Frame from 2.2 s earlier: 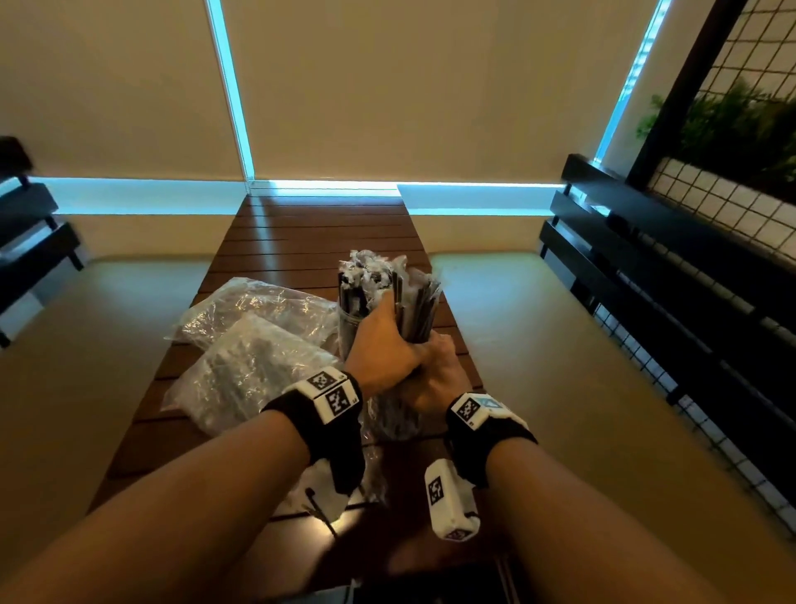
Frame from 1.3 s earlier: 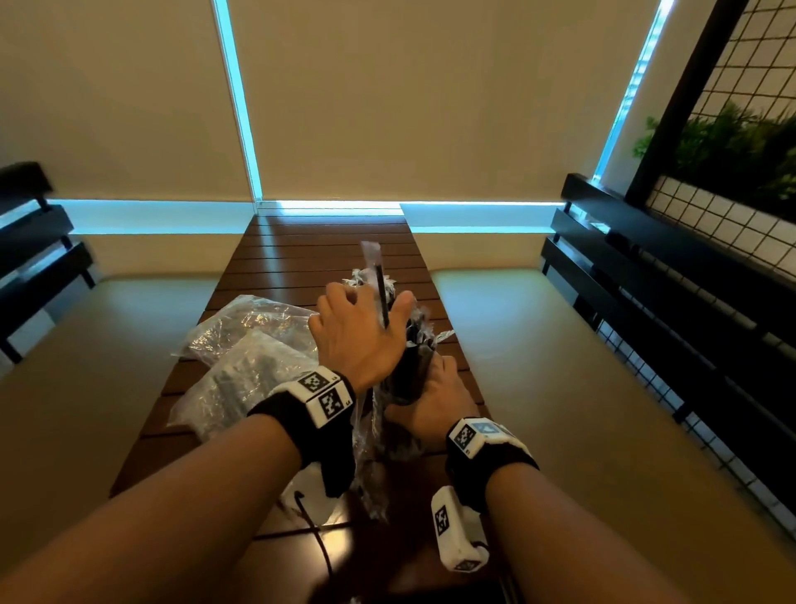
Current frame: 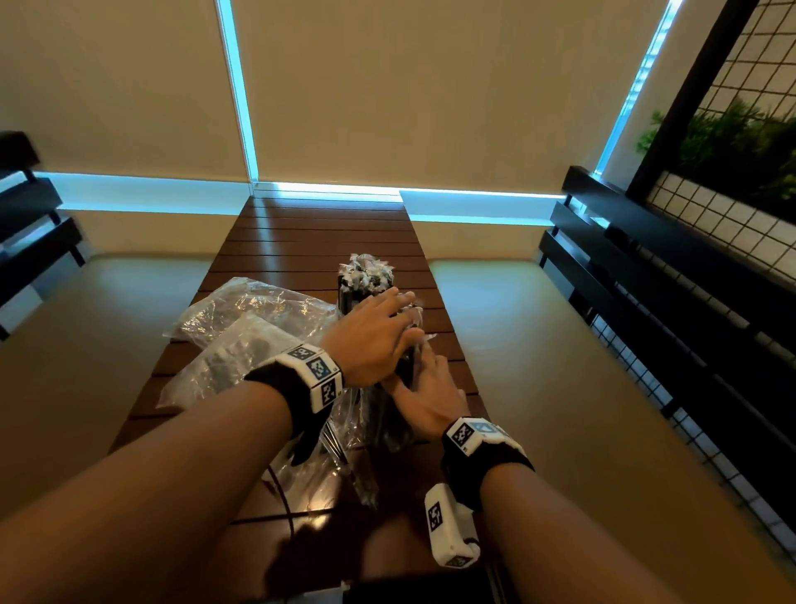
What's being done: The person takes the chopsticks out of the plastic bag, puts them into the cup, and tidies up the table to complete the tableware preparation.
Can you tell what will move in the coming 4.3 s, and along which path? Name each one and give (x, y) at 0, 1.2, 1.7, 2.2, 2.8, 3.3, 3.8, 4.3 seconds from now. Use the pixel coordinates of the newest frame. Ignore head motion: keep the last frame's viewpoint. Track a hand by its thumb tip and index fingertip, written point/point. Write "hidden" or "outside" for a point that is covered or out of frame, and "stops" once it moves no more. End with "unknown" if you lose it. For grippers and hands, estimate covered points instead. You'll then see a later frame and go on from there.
clear plastic bag of chopsticks: (243, 361) (229, 370) (215, 366) (207, 370) (228, 372) (246, 379) (221, 378) (221, 378)
bundle of wrapped black chopsticks: hidden hidden (298, 402) (295, 398) (292, 392) (350, 367) (325, 365) (344, 377)
left hand: (422, 329)/(419, 317) (311, 411)/(298, 412) (267, 412)/(261, 409) (264, 405)/(261, 409) (262, 375)/(265, 390) (286, 370)/(277, 382) (300, 351)/(295, 315) (357, 405)/(340, 356)
right hand: (378, 370)/(416, 335) (323, 408)/(323, 404) (270, 409)/(293, 399) (284, 405)/(281, 416) (301, 408)/(315, 403) (385, 392)/(401, 396) (361, 399)/(376, 409) (361, 396)/(376, 400)

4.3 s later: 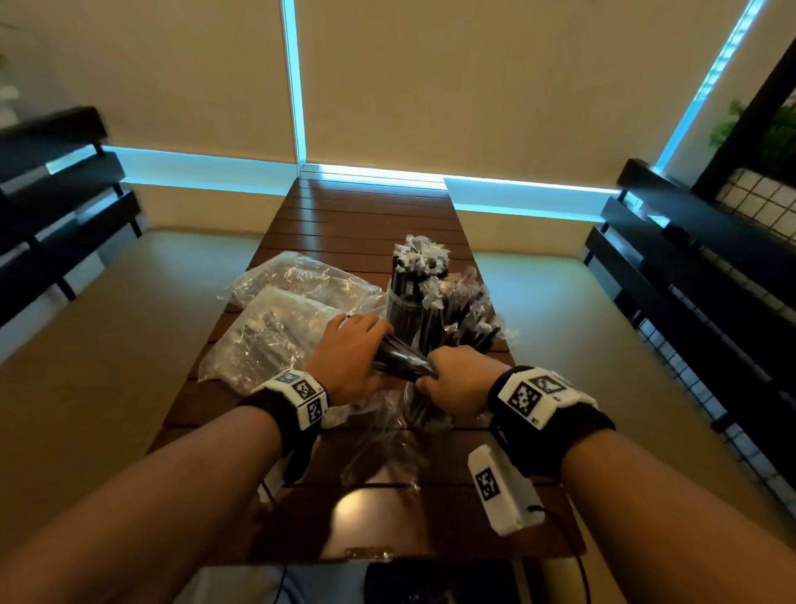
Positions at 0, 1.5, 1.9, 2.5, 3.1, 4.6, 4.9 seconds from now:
bundle of wrapped black chopsticks: (398, 356) (420, 402) (434, 376) (452, 246) (352, 106) (350, 225) (360, 200)
single wrapped black chopstick: hidden (453, 477) (452, 410) (482, 278) hidden hidden hidden
left hand: (409, 384)/(392, 335) (395, 407)/(403, 393) (416, 394)/(431, 380) (485, 285)/(495, 281) (400, 128)/(414, 135) (385, 229)/(370, 243) (382, 222)/(364, 241)
right hand: (416, 376)/(430, 382) (470, 503)/(473, 476) (472, 431)/(465, 428) (483, 298)/(488, 289) (383, 274)/(449, 185) (309, 75)/(319, 161) (353, 50)/(343, 132)

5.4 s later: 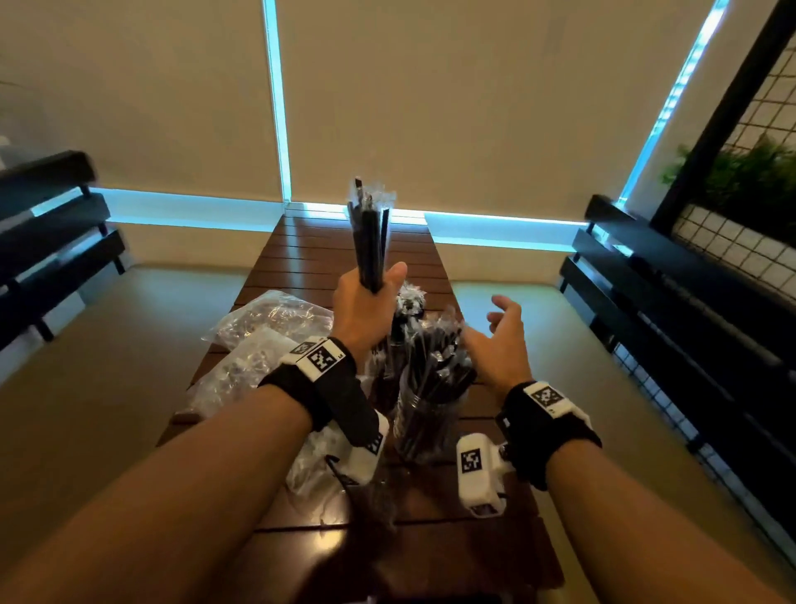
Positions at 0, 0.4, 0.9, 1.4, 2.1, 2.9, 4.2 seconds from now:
clear plastic bag of chopsticks: (255, 371) (255, 371) (255, 371) (255, 371) (255, 371) (259, 391) (250, 396)
bundle of wrapped black chopsticks: (372, 268) (401, 264) (412, 328) (402, 346) (389, 341) hidden hidden
left hand: (403, 263)/(389, 292) (438, 259)/(429, 281) (448, 332)/(429, 337) (419, 359)/(418, 365) (416, 362)/(408, 372) (357, 403)/(327, 392) (281, 440)/(264, 419)
right hand: (454, 327)/(487, 300) (397, 394)/(427, 352) (390, 393)/(431, 341) (409, 311)/(467, 259) (397, 325)/(399, 335) (355, 337)/(372, 324) (296, 436)/(309, 436)

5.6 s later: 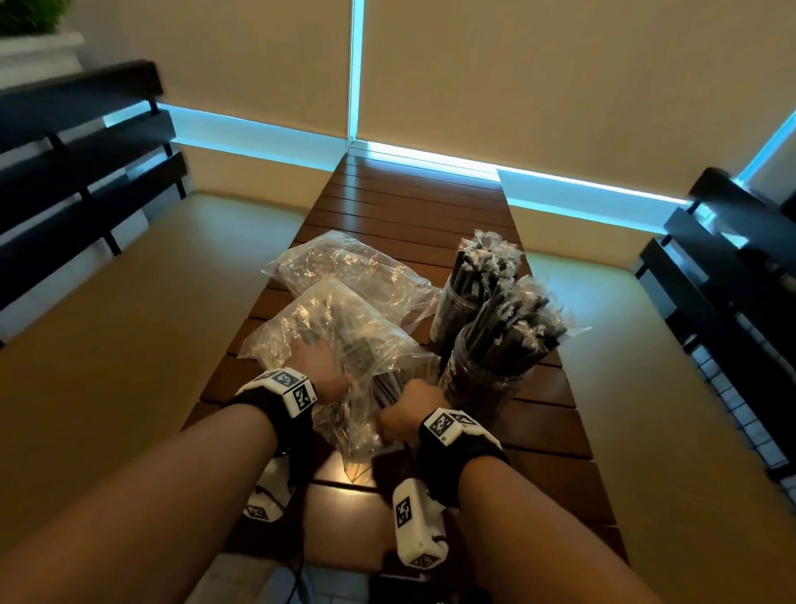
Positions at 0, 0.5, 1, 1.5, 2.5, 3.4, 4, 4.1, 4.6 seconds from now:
clear plastic bag of chopsticks: (342, 349) (345, 353) (331, 334) stops
bundle of wrapped black chopsticks: (388, 387) (461, 388) (478, 299) (592, 177) (461, 110) (488, 192) (476, 226) (477, 228) (487, 310)
single wrapped black chopstick: hidden (434, 417) (446, 388) (419, 249) hidden hidden hidden hidden hidden
left hand: (353, 371)/(319, 343) (365, 371)/(338, 371) (398, 350)/(411, 321) (434, 252)/(440, 270) (540, 46)/(515, 125) (544, 200)/(506, 225) (526, 225)/(499, 246) (523, 227)/(499, 247) (522, 317)/(495, 330)
right hand: (385, 415)/(401, 411) (485, 433)/(503, 433) (476, 351)/(500, 361) (540, 226)/(548, 230) (428, 259)/(457, 211) (516, 341)/(611, 258) (467, 372)/(514, 331) (468, 373)/(520, 334) (468, 362)/(515, 333)

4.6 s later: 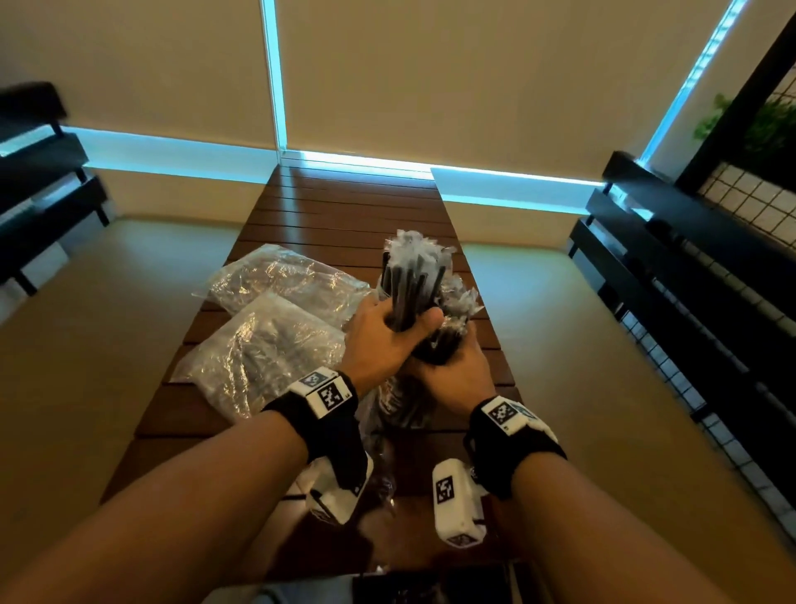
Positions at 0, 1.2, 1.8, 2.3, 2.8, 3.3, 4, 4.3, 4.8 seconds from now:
clear plastic bag of chopsticks: (261, 357) (261, 357) (267, 373) (260, 365) (270, 366) (272, 371) (320, 407) (322, 439) (322, 439)
bundle of wrapped black chopsticks: hidden hidden hidden hidden hidden (338, 382) (440, 349) (452, 250) (342, 234)
left hand: (439, 309)/(422, 324) (374, 264)/(371, 254) (268, 398)/(262, 365) (262, 398)/(258, 371) (267, 405)/(260, 372) (280, 388)/(264, 356) (299, 380)/(296, 369) (302, 248)/(319, 324) (333, 106)/(341, 164)
right hand: (399, 357)/(441, 323) (403, 399)/(475, 359) (324, 399)/(328, 403) (298, 400)/(302, 405) (303, 386)/(312, 393) (332, 390)/(356, 398) (456, 365)/(508, 381) (443, 304)/(520, 314) (335, 328)/(377, 332)

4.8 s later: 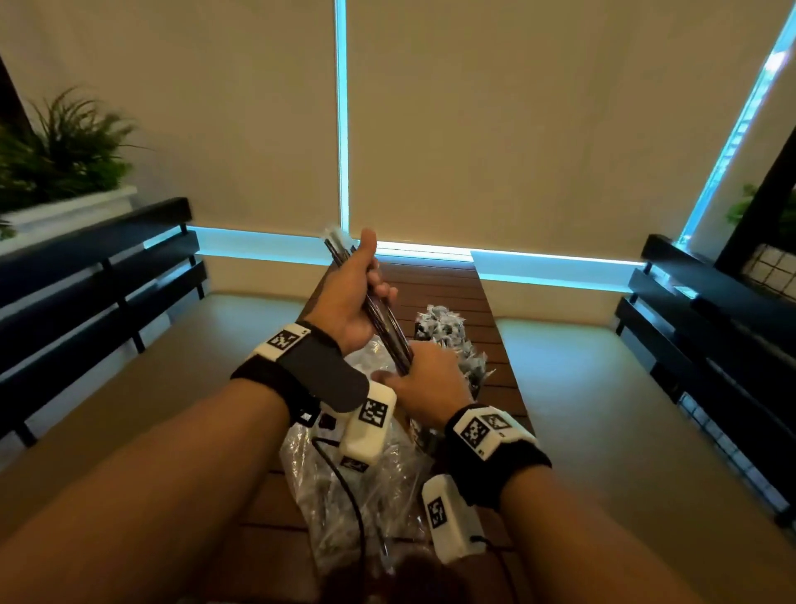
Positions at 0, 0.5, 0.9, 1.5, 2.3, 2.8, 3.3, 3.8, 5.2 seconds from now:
clear plastic bag of chopsticks: (348, 479) (348, 479) (348, 479) (348, 479) (348, 479) (330, 451) (327, 445) (326, 434) (342, 431)
bundle of wrapped black chopsticks: (376, 308) (366, 290) (405, 309) (429, 361) hidden hidden hidden hidden hidden
left hand: (374, 229)/(377, 263) (372, 214)/(375, 252) (410, 242)/(412, 275) (447, 354)/(425, 369) (453, 364)/(442, 319) (326, 463)/(323, 453) (320, 472)/(322, 451) (323, 470)/(320, 451) (347, 438)/(330, 431)
right hand: (368, 375)/(399, 380) (456, 371)/(479, 340) (411, 410)/(461, 372) (421, 406)/(460, 375) (426, 442)/(478, 421) (357, 499)/(362, 507) (359, 486)/(367, 485) (344, 472)/(349, 482) (412, 466)/(425, 473)

